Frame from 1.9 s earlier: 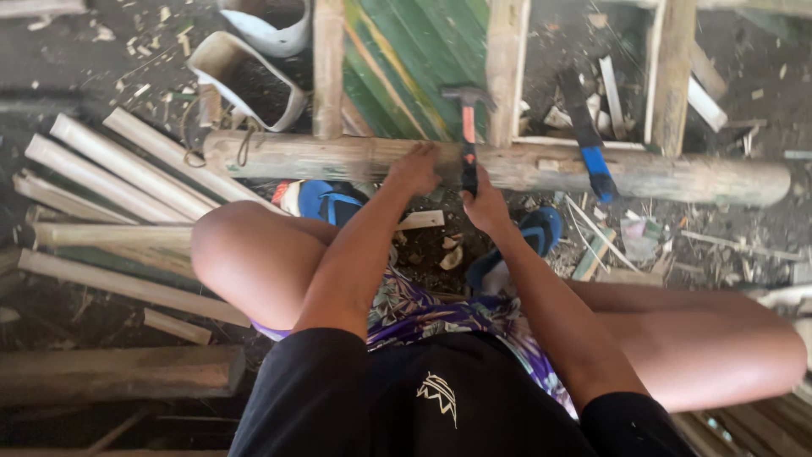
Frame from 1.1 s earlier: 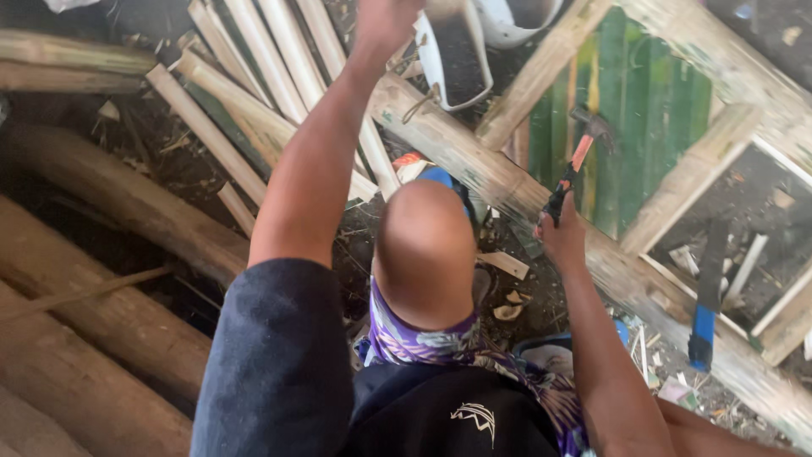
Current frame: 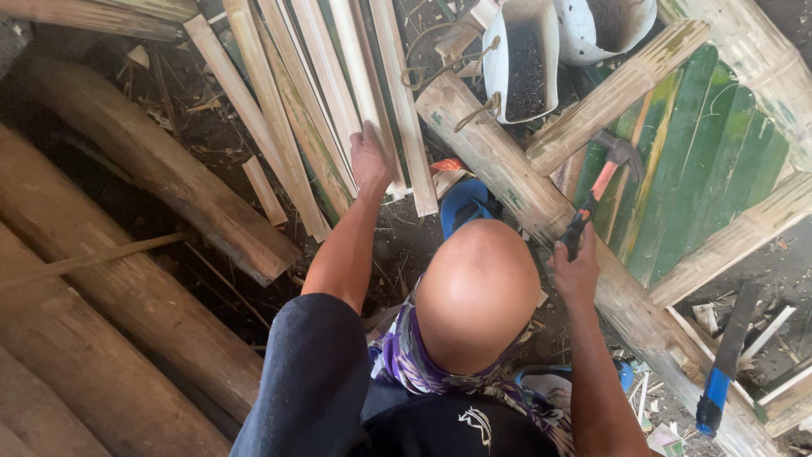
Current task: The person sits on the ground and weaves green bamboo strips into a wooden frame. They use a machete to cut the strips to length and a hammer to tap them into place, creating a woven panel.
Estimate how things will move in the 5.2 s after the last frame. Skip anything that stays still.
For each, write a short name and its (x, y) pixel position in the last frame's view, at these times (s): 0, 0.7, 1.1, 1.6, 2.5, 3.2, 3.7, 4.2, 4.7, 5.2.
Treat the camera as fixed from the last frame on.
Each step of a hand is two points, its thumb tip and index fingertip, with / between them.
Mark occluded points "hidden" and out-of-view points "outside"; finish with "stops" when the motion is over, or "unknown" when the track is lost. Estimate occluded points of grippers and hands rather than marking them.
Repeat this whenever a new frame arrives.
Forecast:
machete with blue handle: (728, 355) (728, 355) (728, 355) (728, 355) (722, 406) (779, 456) (738, 381) (722, 377) (713, 371) (720, 370)
green bamboo strip with pointed end: (359, 79) (438, 72) (750, 247) (714, 292) (785, 310) outside outside outside outside (810, 316)
left hand: (389, 149)/(368, 127) (420, 129)/(403, 101) (670, 167)/(760, 154) (714, 268)/(716, 238) (754, 338)/(775, 338) (766, 375)/(773, 372) (768, 390)/(773, 382) (746, 380)/(750, 370) (766, 381)/(751, 376) (746, 366)/(742, 355)
right hand: (559, 245)/(592, 225) (614, 244)/(648, 219) (685, 323)/(769, 318) (693, 357)/(733, 360) (694, 443)/(687, 447) outside outside outside (706, 446)/outside (712, 450)/outside

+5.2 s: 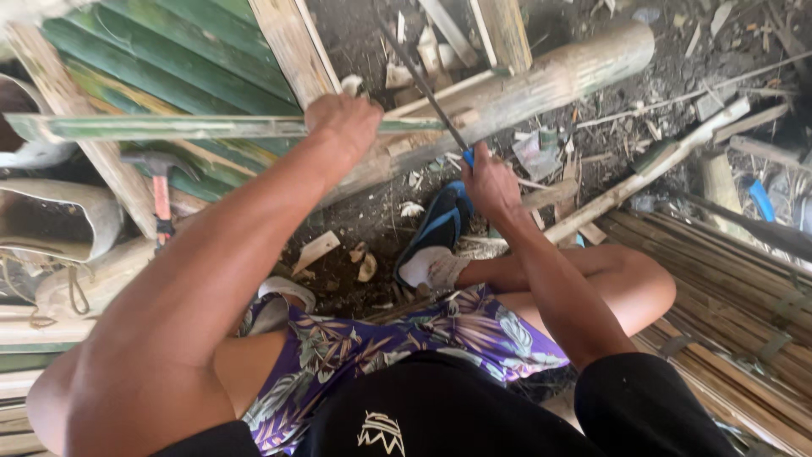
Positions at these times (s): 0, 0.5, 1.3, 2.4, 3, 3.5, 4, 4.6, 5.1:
machete with blue handle: (429, 95) (438, 101) (446, 91) (461, 113) (366, 148) (353, 146) (391, 125) (408, 134) (376, 137)
green bamboo strip with pointed end: (228, 127) (232, 128) (261, 154) (366, 137) (301, 117) (303, 117) (307, 129) (306, 138) (309, 137)
left hand: (354, 132)/(347, 130) (351, 128)/(351, 131) (351, 150)/(353, 135) (364, 165)/(353, 144) (275, 75)/(236, 48) (293, 76)/(250, 48) (298, 83)/(250, 42) (293, 79)/(251, 45) (294, 80)/(253, 48)
right hand: (462, 161)/(478, 153) (465, 160)/(479, 157) (468, 158)/(483, 153) (442, 164)/(448, 165) (365, 200)/(377, 195) (352, 207)/(363, 198) (436, 163)/(442, 163) (448, 131)/(456, 123) (433, 126)/(430, 123)

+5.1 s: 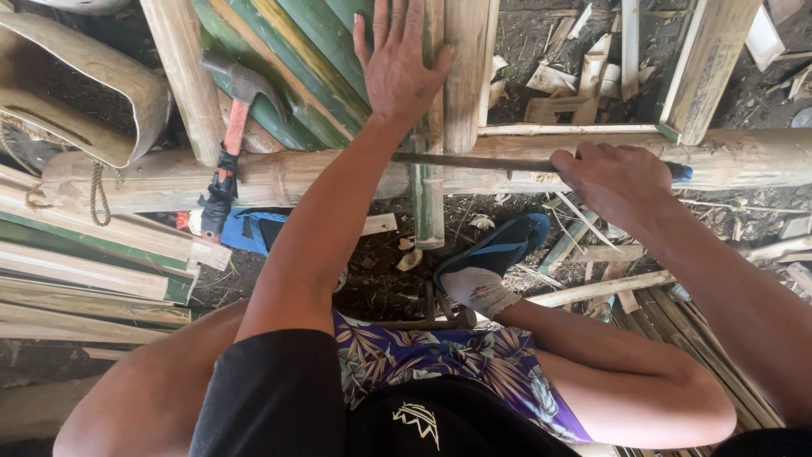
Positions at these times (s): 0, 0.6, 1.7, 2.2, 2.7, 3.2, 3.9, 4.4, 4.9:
machete with blue handle: (514, 165) (697, 151) outside (642, 156) (662, 155) (625, 130) (597, 148) (654, 146) (620, 163)
green bamboo strip with pointed end: (430, 124) (436, 115) (570, 192) (560, 210) (610, 193) (561, 196) (537, 233) (516, 200) (488, 219)
left hand: (444, 48)/outside (415, 60)/(462, 28) (510, 241)/(506, 219) (514, 254)/(518, 205) (516, 244)/(521, 208) (528, 226)/(537, 201) (530, 246)/(520, 216) (497, 228)/(502, 191) (489, 241)/(499, 195)
right hand: (584, 181)/(581, 173) (689, 249)/(715, 235) (673, 288)/(691, 285) (571, 225)/(588, 212) (614, 236)/(641, 222) (615, 203)/(648, 194) (596, 219)/(624, 209) (622, 233)/(638, 234) (608, 233)/(621, 232)

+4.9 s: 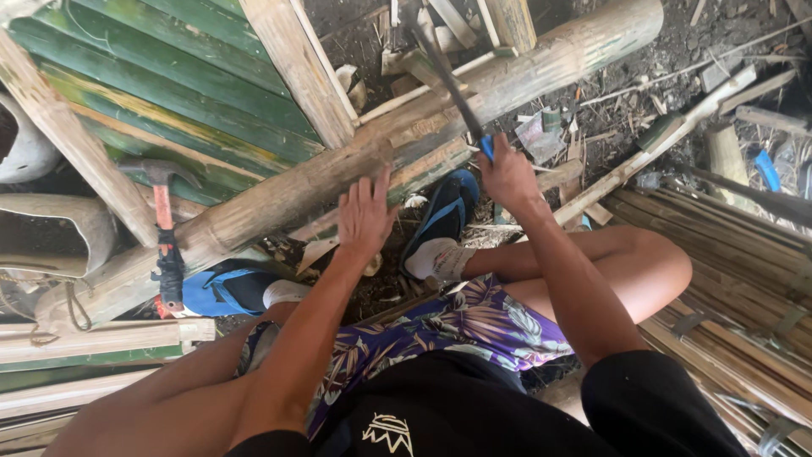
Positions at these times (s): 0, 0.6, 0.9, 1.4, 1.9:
machete with blue handle: (457, 95) (484, 99) (511, 88) (488, 92) (489, 92)
green bamboo strip with pointed end: (387, 190) (431, 194) (446, 202) (449, 204) (440, 210)
left hand: (398, 208)/(384, 167) (433, 182)/(429, 185) (444, 168)/(452, 190) (445, 166)/(457, 190) (440, 170)/(443, 193)
right hand: (482, 153)/(494, 147) (478, 178)/(493, 173) (484, 181)/(502, 165) (480, 176)/(494, 161) (482, 176)/(495, 167)

